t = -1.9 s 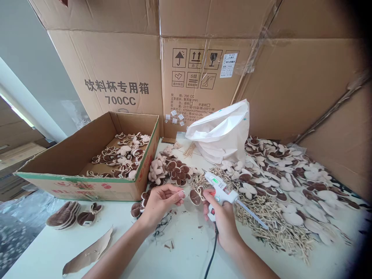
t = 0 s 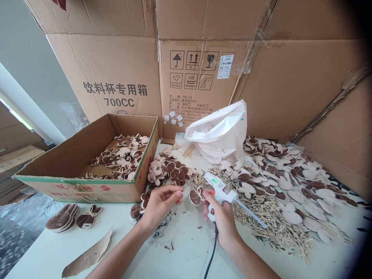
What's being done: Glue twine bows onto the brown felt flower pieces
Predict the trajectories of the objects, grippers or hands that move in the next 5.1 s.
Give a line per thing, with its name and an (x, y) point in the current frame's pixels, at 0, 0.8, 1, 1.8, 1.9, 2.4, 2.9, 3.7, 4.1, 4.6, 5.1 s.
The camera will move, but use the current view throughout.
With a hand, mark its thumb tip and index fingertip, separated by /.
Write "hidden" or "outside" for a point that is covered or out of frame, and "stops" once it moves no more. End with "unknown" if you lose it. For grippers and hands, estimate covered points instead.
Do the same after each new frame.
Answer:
white hot glue gun: (220, 191) (219, 192) (219, 192) (218, 193) (218, 193) (216, 194) (215, 194) (216, 193) (212, 193) stops
brown felt piece with twine bow: (197, 196) (196, 197) (196, 197) (196, 196) (195, 196) (194, 197) (192, 198) (192, 196) (190, 197) stops
tiny white label: (181, 195) (180, 196) (181, 202) (191, 206) (191, 205) (191, 206) (189, 205) (190, 203) (188, 202) (186, 201) hidden
left hand: (182, 191)/(183, 191) (181, 191)/(180, 192) (183, 192)/(182, 193) (191, 203)/(190, 205) (191, 203)/(190, 206) (190, 201)/(188, 204) (186, 196)/(184, 198) (189, 200)/(186, 212) (188, 197)/(187, 212) (183, 194)/(186, 214) (191, 201)/(185, 214)
right hand: (203, 190)/(205, 194) (203, 190)/(205, 194) (203, 190)/(205, 193) (202, 190)/(204, 193) (201, 190)/(203, 193) (201, 192)/(202, 195) (199, 193)/(200, 196) (200, 192)/(201, 195) (196, 194)/(198, 197) stops

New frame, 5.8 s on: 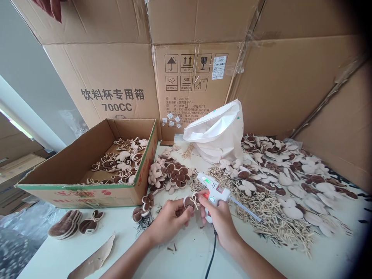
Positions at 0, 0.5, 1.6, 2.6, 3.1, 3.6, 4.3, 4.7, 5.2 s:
left hand: (193, 206)/(193, 218) (180, 190)/(184, 199) (192, 208)/(191, 213) (188, 199)/(186, 212) unknown

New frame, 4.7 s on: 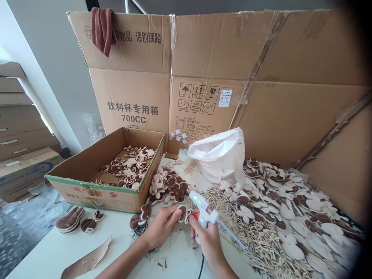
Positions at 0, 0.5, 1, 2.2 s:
white hot glue gun: (204, 212) (207, 211) (210, 212) (204, 223)
brown felt piece with twine bow: (185, 213) (186, 214) (158, 185) hidden
left hand: (183, 208)/(178, 224) (186, 214)/(183, 223) (153, 187)/(162, 179) (144, 214)/(142, 217)
right hand: (190, 212)/(192, 213) (193, 211)/(194, 212) (196, 212)/(195, 216) (191, 218)/(189, 229)

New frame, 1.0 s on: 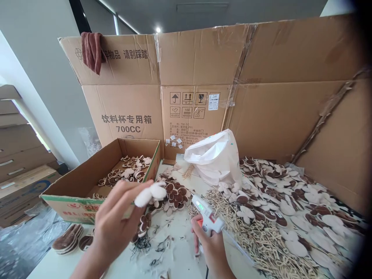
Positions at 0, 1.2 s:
white hot glue gun: (208, 217) (203, 229)
left hand: (145, 197)/(153, 188) (143, 226)/(141, 230)
right hand: (194, 218)/(194, 223) (189, 225)/(189, 237)

